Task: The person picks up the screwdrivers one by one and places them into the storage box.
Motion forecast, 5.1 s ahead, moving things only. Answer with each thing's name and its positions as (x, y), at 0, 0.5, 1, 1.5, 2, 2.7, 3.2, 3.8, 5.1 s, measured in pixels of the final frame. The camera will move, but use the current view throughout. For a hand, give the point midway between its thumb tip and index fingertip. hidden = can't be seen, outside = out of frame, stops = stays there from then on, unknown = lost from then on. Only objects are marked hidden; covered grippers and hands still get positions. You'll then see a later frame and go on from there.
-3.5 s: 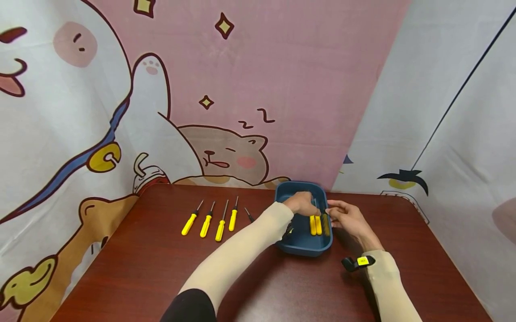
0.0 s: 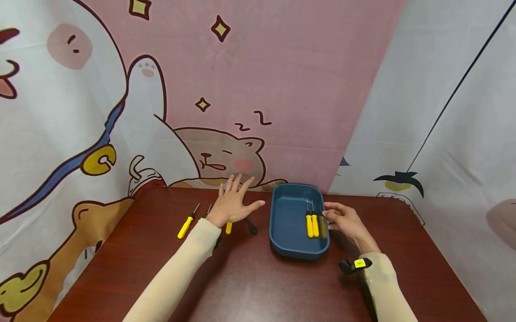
yellow-handled screwdriver: (189, 221) (189, 221) (189, 221) (190, 220) (190, 220) (190, 219) (190, 220) (191, 217) (209, 213)
left hand: (263, 190) (247, 193) (231, 197) (215, 201) (202, 211) (196, 220) (195, 221) (197, 217) (216, 209)

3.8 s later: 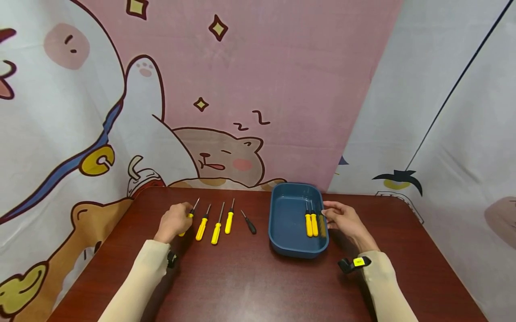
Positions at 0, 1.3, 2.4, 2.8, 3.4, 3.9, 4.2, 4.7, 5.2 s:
yellow-handled screwdriver: (190, 216) (208, 212) (233, 212) (242, 209) (253, 205) (266, 205) (274, 205) (281, 205) (287, 207)
left hand: (196, 217) (215, 208) (239, 208) (248, 205) (260, 202) (273, 201) (283, 203) (290, 203) (296, 205)

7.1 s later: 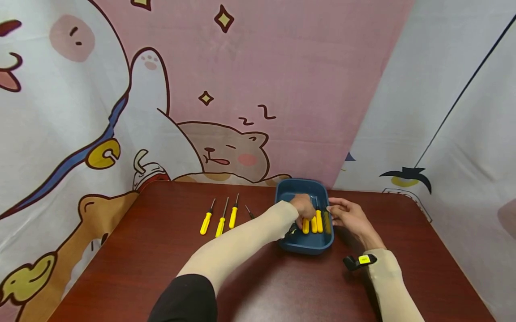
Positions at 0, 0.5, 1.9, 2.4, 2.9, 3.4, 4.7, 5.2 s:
left hand: (316, 215) (317, 214) (317, 207) (321, 201) (327, 201) (324, 199) (283, 186) unknown

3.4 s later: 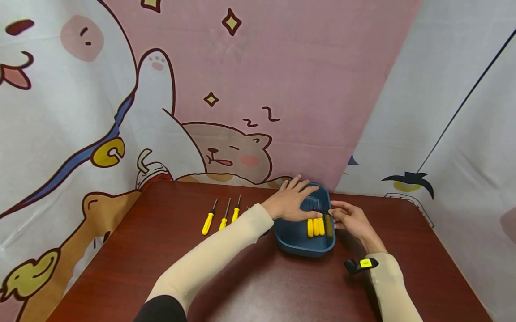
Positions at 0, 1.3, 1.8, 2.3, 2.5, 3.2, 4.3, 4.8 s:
left hand: (326, 201) (285, 187) unknown

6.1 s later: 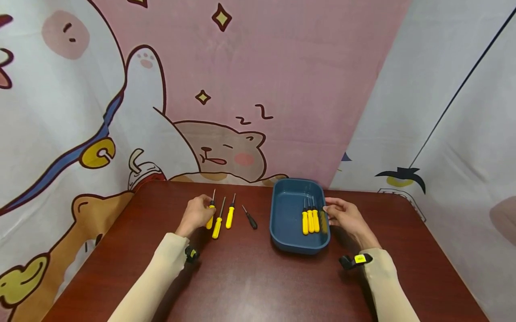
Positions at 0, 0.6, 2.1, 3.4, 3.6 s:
yellow-handled screwdriver: (212, 209) (221, 208) (257, 200) (283, 201) (286, 202)
left hand: (218, 205) (228, 205) (265, 197) (291, 198) (294, 198)

